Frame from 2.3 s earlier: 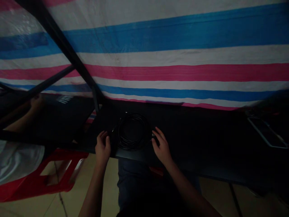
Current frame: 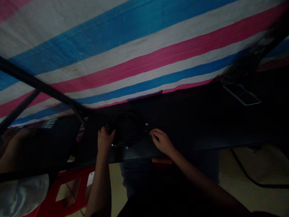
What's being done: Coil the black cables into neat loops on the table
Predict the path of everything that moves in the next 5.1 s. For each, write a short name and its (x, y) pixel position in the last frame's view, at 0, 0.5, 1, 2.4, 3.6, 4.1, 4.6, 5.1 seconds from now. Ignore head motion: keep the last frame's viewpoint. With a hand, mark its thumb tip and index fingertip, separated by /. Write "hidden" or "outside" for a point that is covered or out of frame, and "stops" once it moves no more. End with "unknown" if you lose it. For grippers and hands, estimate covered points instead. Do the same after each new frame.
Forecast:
black HDMI cable: (127, 128) (129, 129) (124, 129) (153, 125) (154, 131) (162, 157) (167, 172) (171, 171)
left hand: (114, 131)/(109, 129) (122, 117)/(124, 114) (107, 125)/(109, 120) (134, 120)/(139, 131) (130, 125)/(130, 145) (140, 158)/(132, 169) (147, 170)/(140, 184) (151, 171)/(145, 182)
right hand: (153, 135)/(149, 136) (153, 135)/(149, 136) (152, 136)/(149, 137) (171, 111)/(166, 116) (181, 116)/(183, 126) (187, 166)/(197, 174) (184, 176)/(192, 181) (187, 174)/(193, 179)

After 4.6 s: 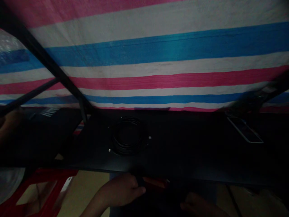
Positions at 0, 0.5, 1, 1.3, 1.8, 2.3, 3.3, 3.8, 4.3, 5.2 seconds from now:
black HDMI cable: (163, 198) (166, 198) (166, 196) (165, 199) (162, 197) (166, 201) (158, 197) (162, 200) (168, 194) (168, 195)
left hand: (144, 190)/(134, 206) (148, 193)/(139, 204) (153, 190)/(146, 198) (157, 194)/(150, 198) (165, 202)/(167, 202) (157, 204)/(155, 215) (156, 198)/(159, 202) (152, 199)/(156, 210) (166, 197)/(154, 204) (157, 199)/(156, 211)
right hand: (181, 207)/(188, 216) (183, 206)/(189, 214) (177, 209)/(181, 216) (169, 204)/(179, 216) (162, 193)/(163, 208) (172, 204)/outside (157, 194)/(160, 206) (169, 201)/(174, 211) (171, 193)/(177, 208) (175, 191)/(183, 206)

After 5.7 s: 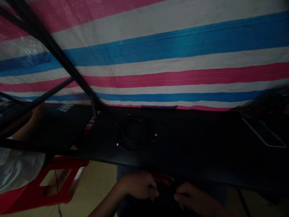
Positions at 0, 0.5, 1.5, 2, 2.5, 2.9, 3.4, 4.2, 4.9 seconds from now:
left hand: (155, 196)/(152, 204) (149, 189)/(148, 198) (152, 189)/(156, 198) (155, 192)/(160, 200) (157, 195)/(162, 201) (158, 199)/(165, 203) (154, 197)/(156, 202) (156, 200)/(160, 205) (149, 194)/(154, 199)
right hand: (174, 196)/(180, 209) (178, 193)/(182, 205) (179, 194)/(181, 203) (173, 196)/(173, 204) (169, 196)/(167, 203) (173, 198)/(171, 205) (169, 198)/(168, 204) (170, 203)/(169, 209) (173, 195)/(168, 203)

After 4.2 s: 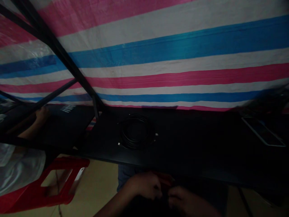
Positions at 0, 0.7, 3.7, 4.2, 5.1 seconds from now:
black HDMI cable: (165, 195) (161, 191) (168, 190) (166, 190) (162, 191)
left hand: (157, 197)/(161, 202) (150, 191)/(154, 197) (156, 191)/(162, 198) (157, 197)/(161, 201) (156, 194)/(157, 197)
right hand: (170, 200)/(169, 206) (173, 193)/(169, 200) (178, 192)/(178, 200) (172, 192)/(168, 198) (166, 193)/(165, 197)

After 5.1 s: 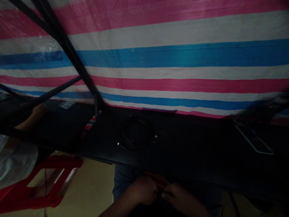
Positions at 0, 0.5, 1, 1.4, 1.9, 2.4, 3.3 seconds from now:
black HDMI cable: (160, 193) (160, 191) (160, 189) (153, 201) (163, 196) (172, 180) (178, 177)
left hand: (153, 196)/(155, 199) (156, 191)/(157, 194) (145, 185)/(149, 191) (141, 211)/(144, 213) (148, 198)/(144, 208) (152, 174)/(151, 182) (147, 174)/(141, 180)
right hand: (164, 195)/(162, 199) (165, 195)/(163, 199) (173, 194)/(172, 200) (161, 211)/(163, 215) (173, 198)/(183, 210) (191, 182)/(203, 196) (208, 178)/(215, 183)

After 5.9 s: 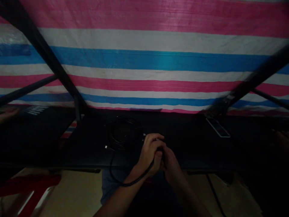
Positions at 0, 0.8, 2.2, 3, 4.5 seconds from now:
black HDMI cable: (133, 175) (168, 138) (155, 129) (144, 116) (166, 139)
left hand: (160, 152)/(165, 148) (171, 134)/(172, 131) (134, 112)/(132, 120) (128, 120)/(122, 133) (165, 178)/(174, 162)
right hand: (161, 144)/(154, 150) (167, 134)/(171, 142) (174, 139)/(177, 141) (173, 142)/(163, 151) (157, 137)/(155, 140)

